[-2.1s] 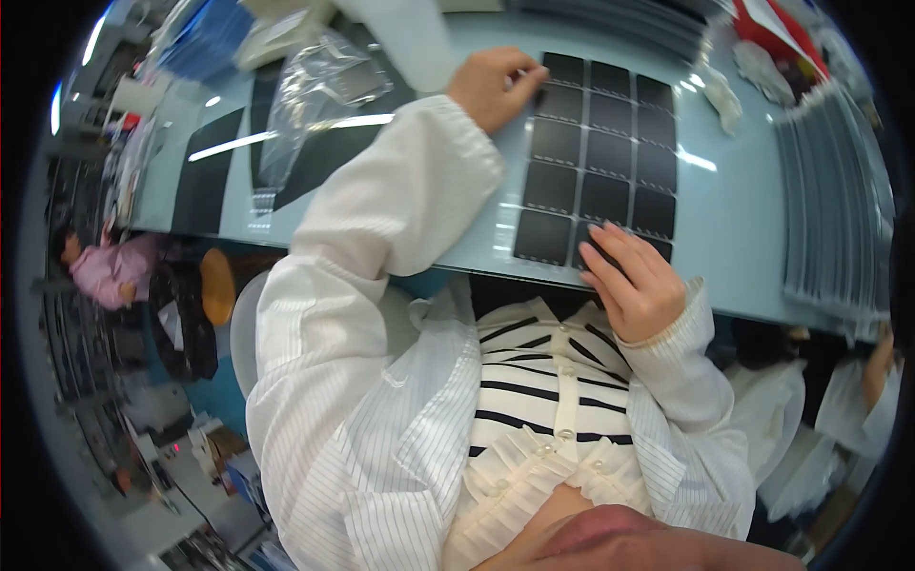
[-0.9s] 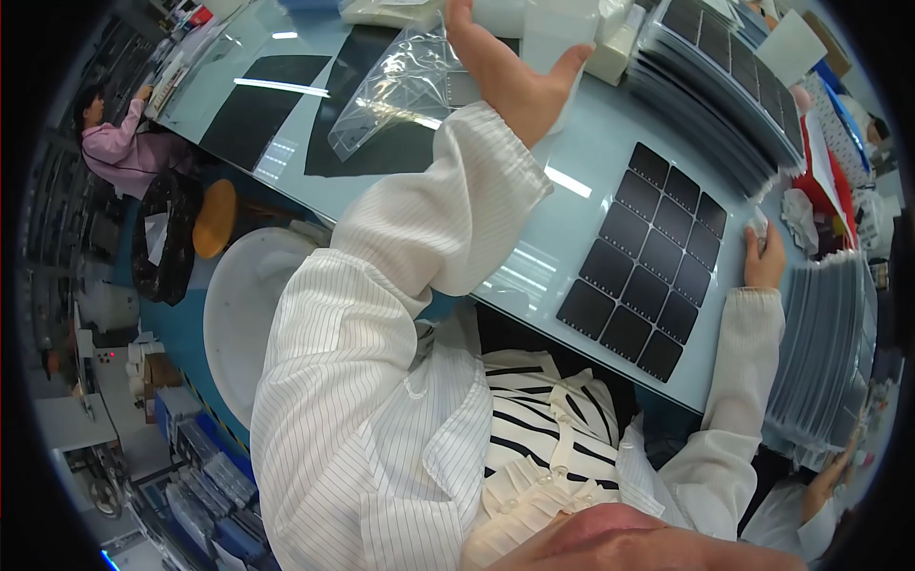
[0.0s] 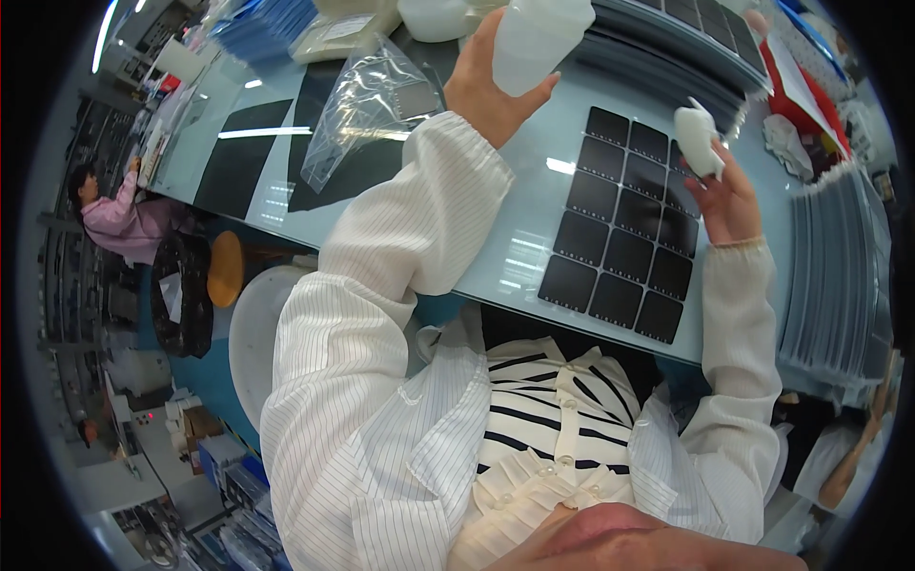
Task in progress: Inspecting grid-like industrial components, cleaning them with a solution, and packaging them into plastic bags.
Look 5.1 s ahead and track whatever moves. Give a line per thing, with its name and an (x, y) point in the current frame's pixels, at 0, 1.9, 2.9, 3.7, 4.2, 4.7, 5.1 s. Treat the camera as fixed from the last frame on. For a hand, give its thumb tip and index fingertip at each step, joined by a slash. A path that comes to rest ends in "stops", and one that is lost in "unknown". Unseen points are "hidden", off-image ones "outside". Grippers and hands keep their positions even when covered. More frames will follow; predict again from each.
translucent plastic squeeze bottle: (539, 39) (555, 95) (479, 27) (456, 44) stops
crumpled white wiping cloth: (696, 140) (674, 142) (686, 138) (643, 147) (705, 159) (687, 138) (644, 120)
left hand: (558, 79)/(504, 11) (541, 93)/(591, 72) (515, 42)/outside (583, 135)/(593, 82) (587, 156)/(602, 102) (599, 163)/(603, 100) (592, 147)/(595, 88)
right hand: (721, 149)/(706, 131) (698, 155)/(679, 136) (704, 153)/(687, 129) (646, 150)/(652, 132) (697, 160)/(710, 153) (681, 143)/(692, 138) (641, 125)/(654, 121)

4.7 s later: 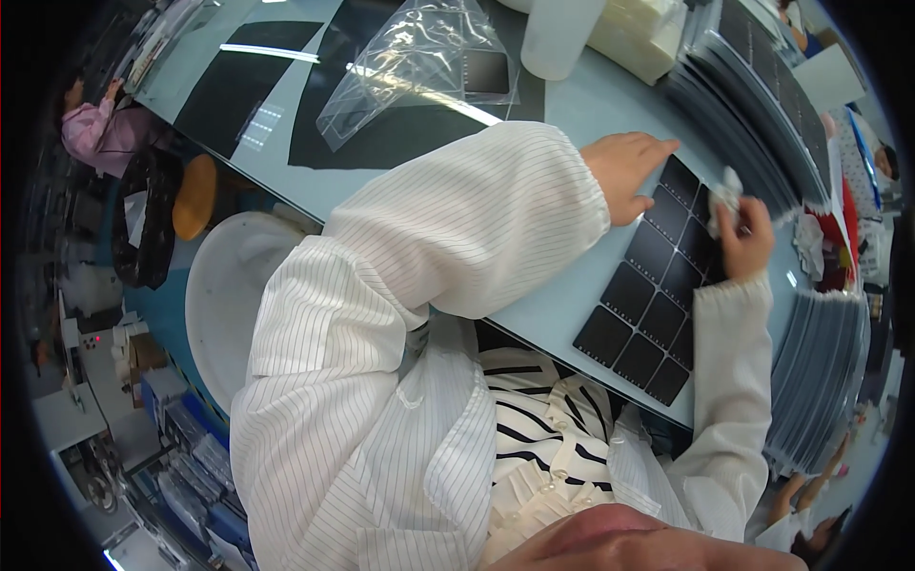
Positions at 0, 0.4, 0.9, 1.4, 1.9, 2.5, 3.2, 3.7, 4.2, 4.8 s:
crumpled white wiping cloth: (725, 200) (696, 170) (754, 240) (707, 184) (629, 206) (600, 288) (652, 188) (581, 292) (599, 271) (619, 245)
left hand: (646, 200)/(673, 142) (645, 182)/(671, 128) (648, 151)/(660, 146) (634, 129)/(643, 125) (636, 135)/(648, 134) (634, 128)/(642, 126) (644, 122)/(648, 117) (634, 98)/(638, 94) (618, 63)/(624, 59) (607, 49)/(612, 46)
right hand: (720, 204)/(730, 203) (694, 177)/(707, 178) (747, 234)/(757, 239) (699, 194)/(715, 192) (631, 227)/(649, 212) (621, 303)/(632, 279) (648, 215)/(658, 199) (611, 303)/(612, 280) (695, 217)/(698, 215) (637, 247)/(649, 235)

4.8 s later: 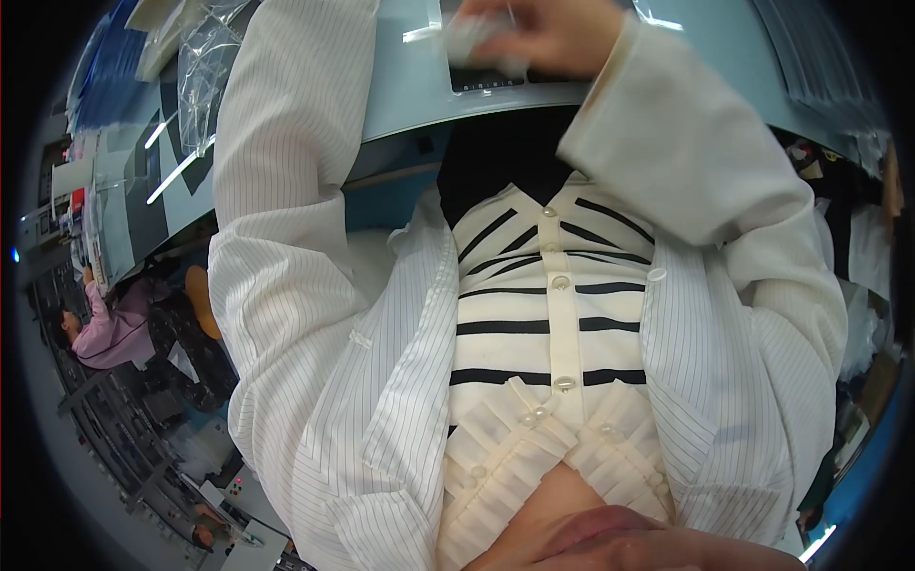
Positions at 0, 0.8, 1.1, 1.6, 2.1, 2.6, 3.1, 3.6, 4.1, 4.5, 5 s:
crumpled white wiping cloth: (479, 40) (570, 19) (604, 15) (551, 96) outside (520, 66) (509, 41) outside outside (646, 40) (579, 140)
left hand: outside outside outside outside (412, 4)/outside (429, 19)/outside (434, 19)/outside (441, 7)/outside outside outside outside
right hand: (500, 27)/(500, 7) (600, 7)/outside (611, 32)/(615, 7) (589, 94)/(569, 68) (615, 10)/outside (572, 68)/(556, 47) (559, 50)/(549, 20) outside outside (658, 86)/(649, 50) (623, 148)/(610, 122)

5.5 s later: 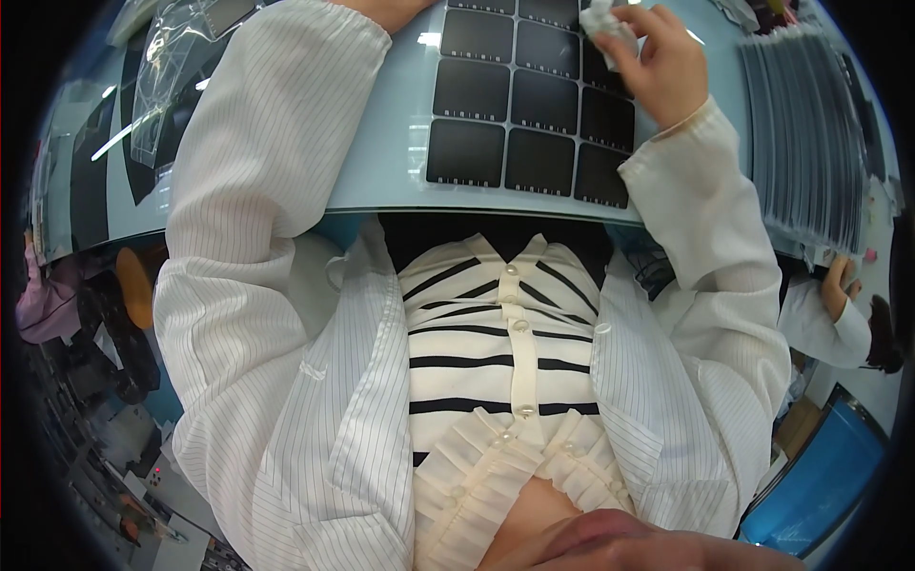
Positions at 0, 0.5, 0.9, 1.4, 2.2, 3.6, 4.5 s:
clear sheet of black rectangular panels: (545, 60) (545, 60) (545, 60) (545, 60) (545, 60) (557, 87) (655, 82)
crumpled white wiping cloth: (606, 24) outside outside (725, 80) hidden (734, 95) (734, 95)
left hand: outside outside outside outside outside (431, 5)/outside outside
right hand: (589, 55)/(592, 32) (535, 19)/outside outside (719, 93)/(731, 79) (682, 173)/(655, 145) (657, 212)/(665, 158) (752, 217)/(776, 187)

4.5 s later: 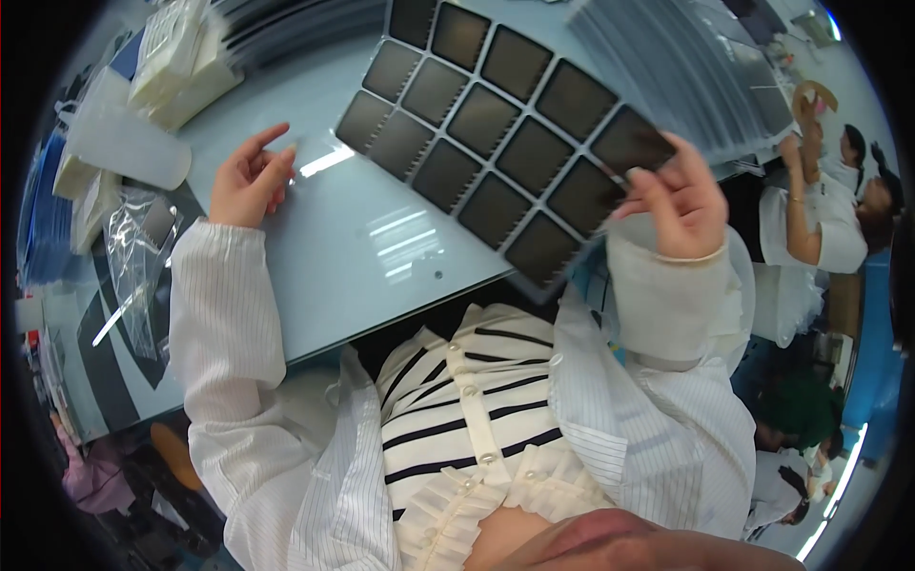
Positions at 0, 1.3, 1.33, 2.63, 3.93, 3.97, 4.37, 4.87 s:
clear sheet of black rectangular panels: (485, 120) (740, 28) (740, 28) (740, 28) hidden hidden hidden hidden
clear sheet of black rectangular panels: hidden outside outside hidden (415, 192) (419, 190) (420, 182) (416, 190)
left hand: (293, 148)/(288, 128) (295, 151)/(294, 130) (295, 152)/(294, 130) (303, 140)/(309, 128) (291, 158)/(312, 143) (280, 153)/(306, 143) (268, 162)/(284, 140) (260, 159)/(276, 127)
right hand: (642, 179)/(653, 132) (837, 106)/(849, 114) (834, 95)/(844, 92) outside (519, 169)/(547, 181) (527, 169)/(555, 181) (545, 172)/(565, 184) (555, 193)/(561, 200)

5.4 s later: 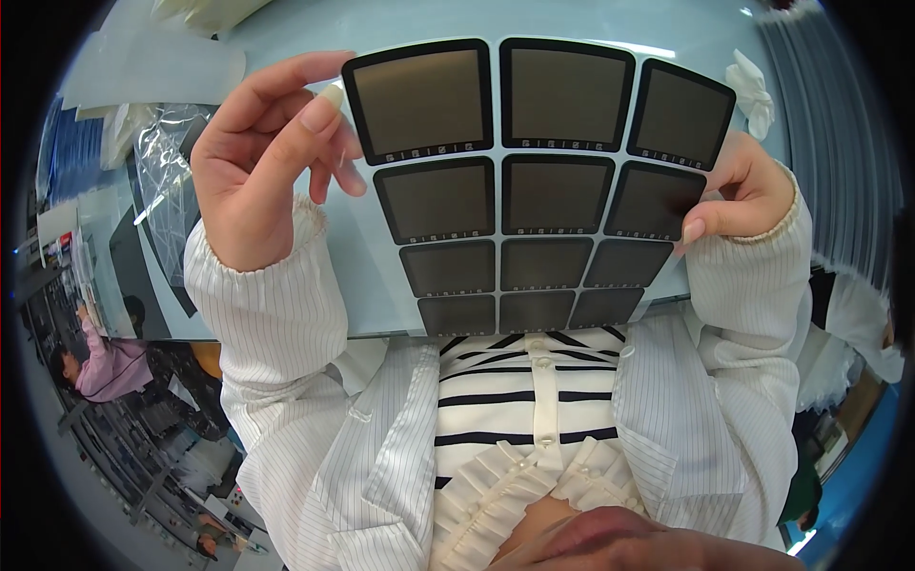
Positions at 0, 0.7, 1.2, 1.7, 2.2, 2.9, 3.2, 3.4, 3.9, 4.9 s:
clear sheet of black rectangular panels: (555, 203) (538, 192) (528, 196) (557, 185) (561, 194) (582, 185) (551, 175) (535, 186) (551, 188) (560, 189)
left hand: (314, 114)/(339, 62) (285, 103)/(306, 56) (265, 95)/(290, 49) (314, 106)/(387, 90) (356, 113)/(397, 113) (393, 158)/(385, 42) (360, 126)/(358, 33) (332, 127)/(339, 56) (327, 123)/(336, 38) (327, 130)/(351, 35)
right hand: (691, 238)/(685, 234) (682, 235)/(682, 234) (727, 140)/(675, 131) (747, 85)/(726, 68) (746, 82)/(720, 69) (628, 125)/(697, 2) (631, 164)/(683, 6) (696, 102)/(682, 30) (734, 74)/(718, 50) (756, 89)/(740, 56)

